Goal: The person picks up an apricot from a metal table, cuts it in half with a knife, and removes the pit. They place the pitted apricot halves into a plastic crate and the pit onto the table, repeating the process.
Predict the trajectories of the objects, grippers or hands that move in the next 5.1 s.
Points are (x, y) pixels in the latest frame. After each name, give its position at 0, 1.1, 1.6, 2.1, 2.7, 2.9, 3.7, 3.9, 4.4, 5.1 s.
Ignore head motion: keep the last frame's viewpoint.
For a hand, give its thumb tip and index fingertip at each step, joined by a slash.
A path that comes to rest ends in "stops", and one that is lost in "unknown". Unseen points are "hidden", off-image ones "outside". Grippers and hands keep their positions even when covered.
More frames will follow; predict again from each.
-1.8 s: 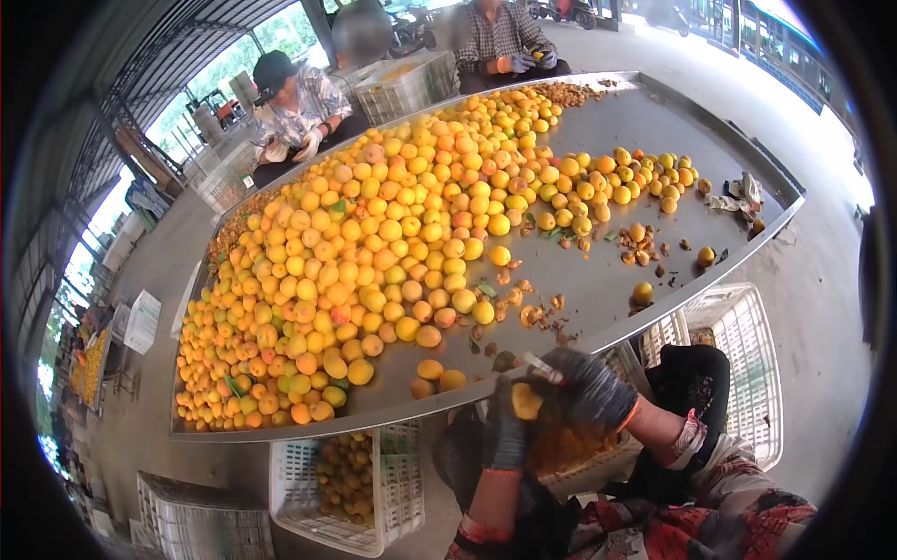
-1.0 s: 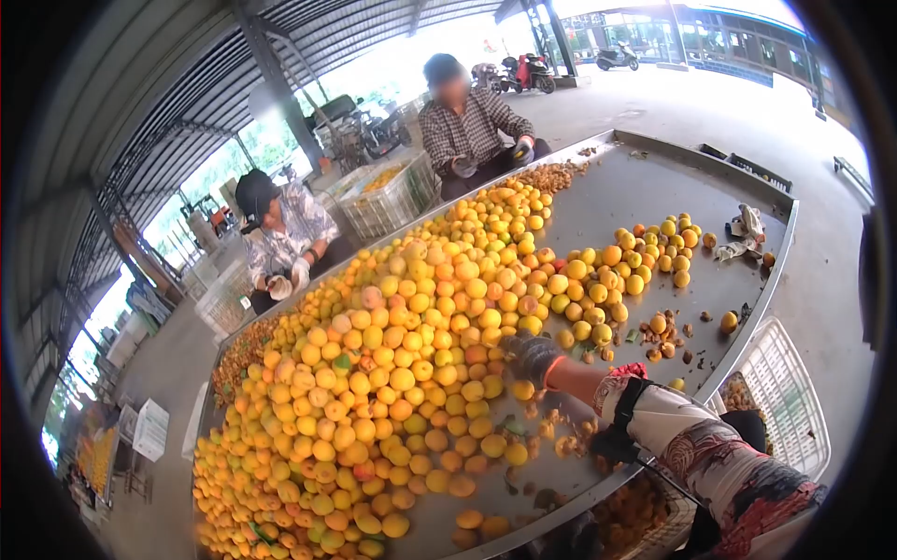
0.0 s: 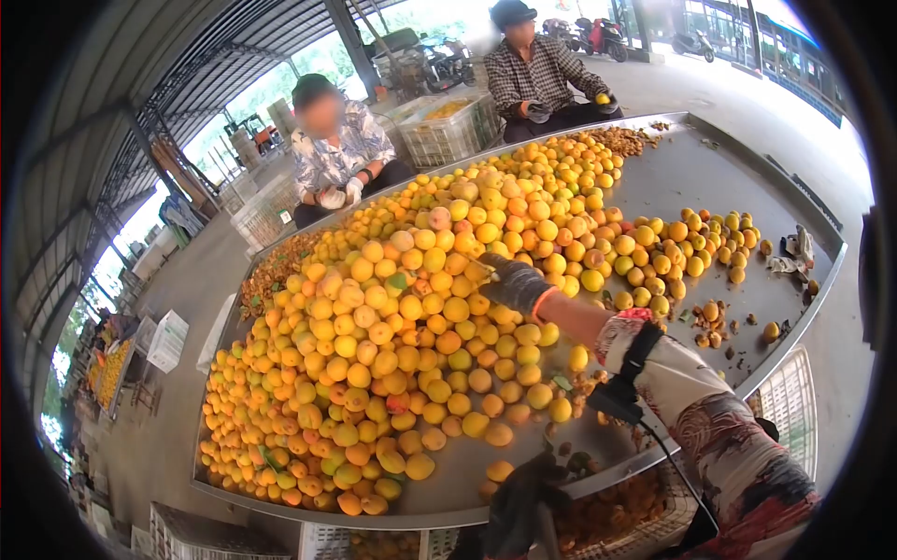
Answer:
curved paring knife: (491, 273) (590, 366) (598, 285) (582, 466) (589, 467) (588, 469) (564, 464) (571, 469) (571, 459) (563, 461)
yellow-orange apricot: (476, 272) (531, 461) (532, 449) (539, 462) (545, 461) (545, 464) (555, 468) (555, 471) (543, 453) (544, 462)
left hand: (537, 475)/(550, 458) (524, 470)/(524, 443) (564, 456)/(525, 428) (544, 479)/(519, 443) (552, 475)/(531, 441) (556, 475)/(532, 441) (552, 476)/(550, 447) (556, 479)/(551, 452) (538, 461)/(537, 448) (553, 463)/(550, 453)
right hand: (485, 291)/(487, 259) (578, 393)/(581, 339) (608, 316)/(599, 292) (593, 490)/(581, 468) (598, 497)/(591, 473) (595, 500)/(586, 477) (578, 503)/(570, 476) (590, 501)/(576, 469) (588, 491)/(574, 469) (580, 501)/(562, 483)

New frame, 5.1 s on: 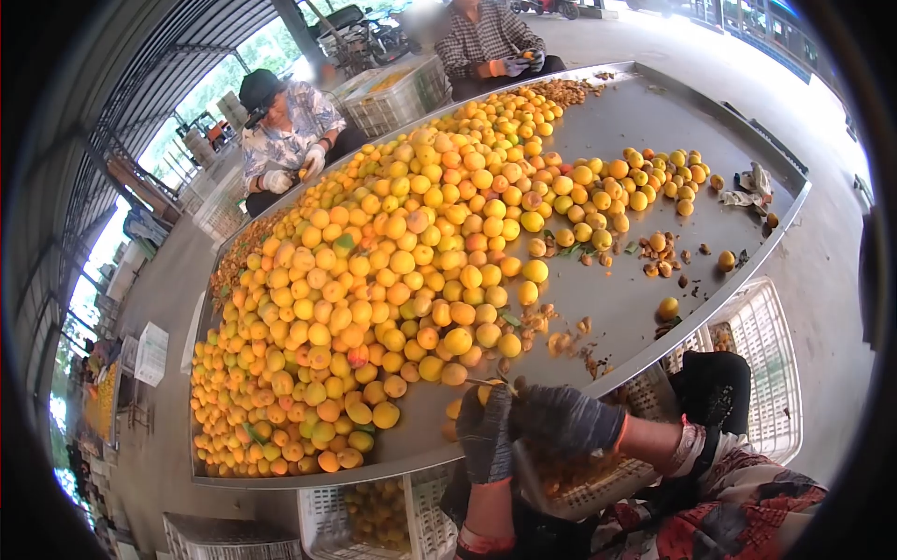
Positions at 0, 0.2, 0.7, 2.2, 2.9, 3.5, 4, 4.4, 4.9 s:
curved paring knife: (507, 388) (509, 383) (501, 390) (612, 367) (562, 322) (503, 375) (553, 338) (465, 266) (466, 369)
yellow-orange apricot: (492, 392) (497, 387) (484, 393) (496, 396) (511, 397) (495, 395) hidden hidden hidden
yellow-orange apricot: hidden hidden hidden hidden hidden hidden hidden (469, 276) (460, 389)
left hand: (500, 392)/(498, 384) (496, 389)/(498, 383) (494, 392)/(494, 390) (472, 391)/(495, 380) (506, 391)/(491, 380) (468, 379)/(492, 376) (543, 409)/(548, 399) (533, 401)/(532, 378) (436, 397)/(461, 383)
right hand: (532, 428)/(510, 410) (532, 435)/(509, 414) (521, 428)/(501, 410) (586, 411)/(577, 391) (524, 335)/(522, 321) (509, 406)/(490, 382) (557, 364)/(549, 346) (477, 286)/(467, 260) (479, 398)/(450, 365)

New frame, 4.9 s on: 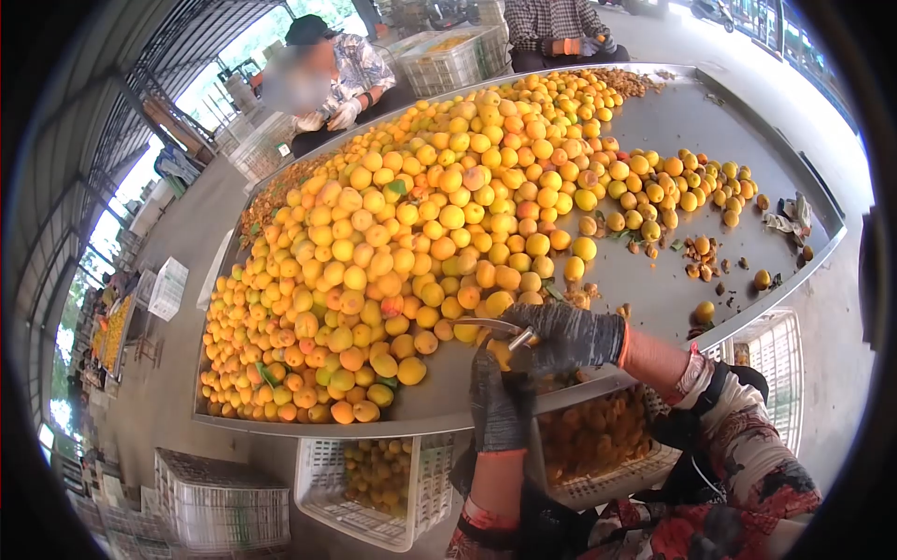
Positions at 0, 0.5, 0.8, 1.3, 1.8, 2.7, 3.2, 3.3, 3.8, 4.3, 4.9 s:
curved paring knife: (513, 332) (523, 360) (518, 365) (528, 348) (531, 356) (530, 367) (562, 348) (560, 351) (589, 361) (600, 356) (562, 343)
yellow-orange apricot: (500, 353) (499, 355) (506, 359) (512, 354) (510, 355) (516, 353) (540, 369) (538, 369) (526, 363) (533, 367) (528, 361)
left hand: (475, 357)/(501, 347) (486, 363)/(499, 355) (479, 362)/(501, 349) (512, 360)/(516, 352) (509, 355)/(512, 344) (511, 357)/(518, 353) (525, 362)/(532, 361) (520, 360)/(530, 357) (505, 357)/(528, 344) (518, 358)/(536, 352) (501, 354)/(526, 350)
right hand: (521, 364)/(497, 325) (542, 393)/(534, 370) (530, 396)/(523, 372) (546, 386)/(533, 356) (554, 395)/(534, 368) (535, 404)/(521, 379) (562, 390)/(555, 341) (558, 392)/(551, 342) (563, 400)/(567, 341) (587, 391)/(583, 360) (544, 378)/(545, 354)

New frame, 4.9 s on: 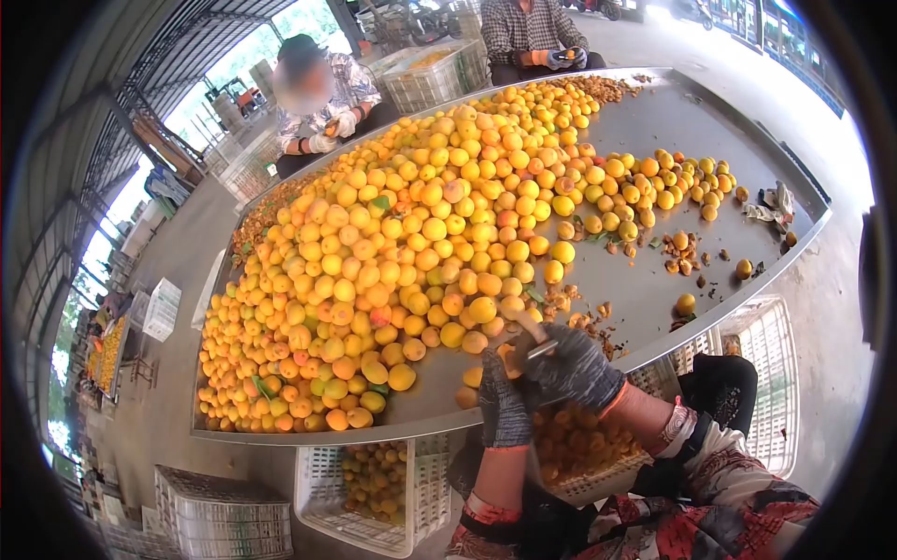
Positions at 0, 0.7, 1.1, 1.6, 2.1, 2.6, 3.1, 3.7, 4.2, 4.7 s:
curved paring knife: (541, 340) (600, 289) (612, 281) (587, 290) (596, 258) (584, 374) (607, 363) (497, 273) (570, 314) (580, 307)
yellow-orange apricot: (510, 360) (515, 363) (512, 363) (521, 361) (507, 357) (567, 371) hidden hidden hidden hidden
yellow-orange apricot: hidden hidden hidden hidden hidden hidden hidden (487, 281) (541, 328) (490, 353)
left hand: (483, 354)/(508, 350) (520, 353)/(513, 344) (485, 355)/(514, 345) (506, 354)/(516, 339) (478, 344)/(508, 340) (562, 364)/(567, 353) (536, 360)/(516, 342) (518, 365)/(509, 347) (527, 346)/(527, 335) (478, 360)/(489, 339)
right hand: (526, 375)/(525, 353) (563, 295)/(564, 295) (591, 276)/(577, 277) (547, 297)/(554, 286) (576, 267)/(572, 274) (582, 395)/(582, 365) (593, 381)/(592, 361) (498, 293)/(492, 265) (558, 353)/(544, 308) (583, 337)/(575, 316)

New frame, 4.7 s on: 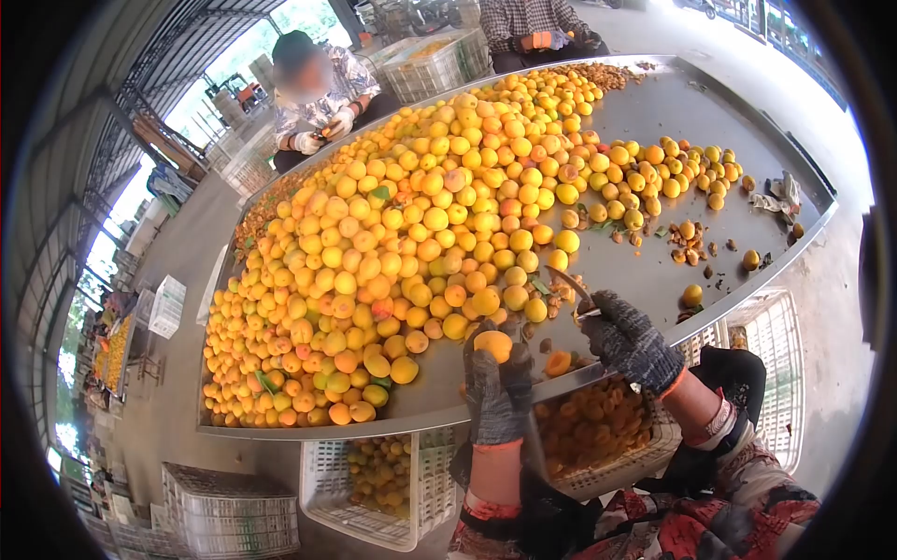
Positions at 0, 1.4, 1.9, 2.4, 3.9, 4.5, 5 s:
curved paring knife: (584, 298) (527, 345) (521, 351) (521, 361) (566, 358) (616, 373) (663, 282)
yellow-orange apricot: (492, 346) (519, 345) (507, 350) (506, 350) (517, 366) (577, 368) (532, 367)
left hand: (480, 354)/(491, 331) (513, 351)/(519, 338) (502, 352)/(506, 338) (496, 352)/(499, 342) (484, 349)/(506, 340) (578, 376)/(575, 349) (529, 357)/(536, 342)
right hand: (587, 330)/(579, 308) (551, 389)/(536, 359) (537, 393)/(525, 360) (539, 395)/(524, 369) (535, 394)/(538, 348) (591, 394)/(597, 354) (637, 279)/(628, 272)

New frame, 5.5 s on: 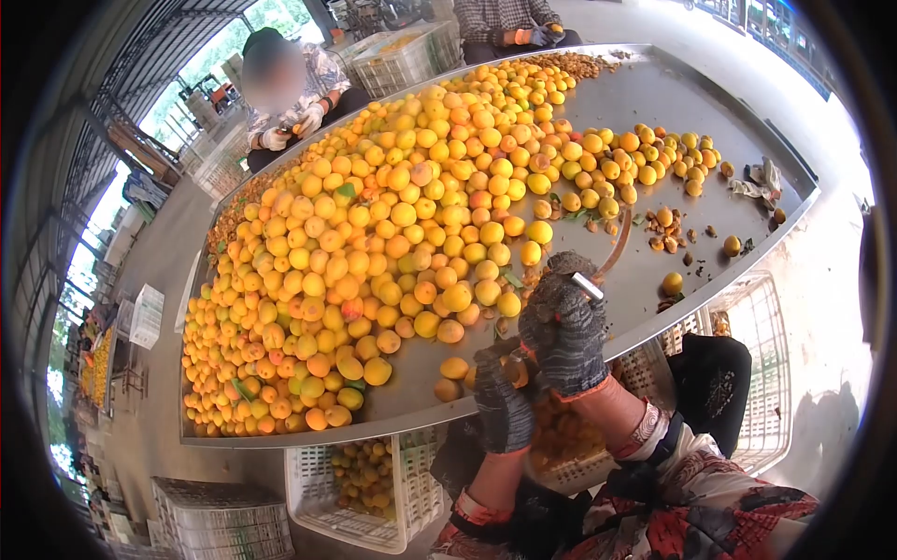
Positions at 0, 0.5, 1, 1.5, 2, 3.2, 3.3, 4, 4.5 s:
curved paring knife: (590, 284) (566, 265) (522, 381) (546, 383) (530, 334) (487, 343) (456, 352) (488, 332) (493, 366)
yellow-orange apricot: (514, 371) (507, 367) (511, 360) (536, 355) hidden hidden hidden hidden hidden
yellow-orange apricot: (454, 368) (454, 368) (454, 368) (454, 368) (454, 368) (454, 368) (454, 368) (449, 354) (471, 359)
left hand: (498, 359)/(507, 344) (519, 352)/(504, 344) (482, 346)/(515, 346) (529, 370)/(530, 356) (512, 379)/(520, 368) (418, 373)/(406, 360) (414, 374)/(402, 362) (444, 365)/(433, 341) (465, 376)/(464, 347)
right hand: (561, 288)/(555, 287) (543, 272)/(536, 258) (531, 397)/(510, 366) (546, 409)/(539, 374) (531, 360)/(526, 338) (506, 374)/(489, 354) (473, 374)/(460, 353) (494, 371)/(475, 332) (515, 409)/(504, 383)

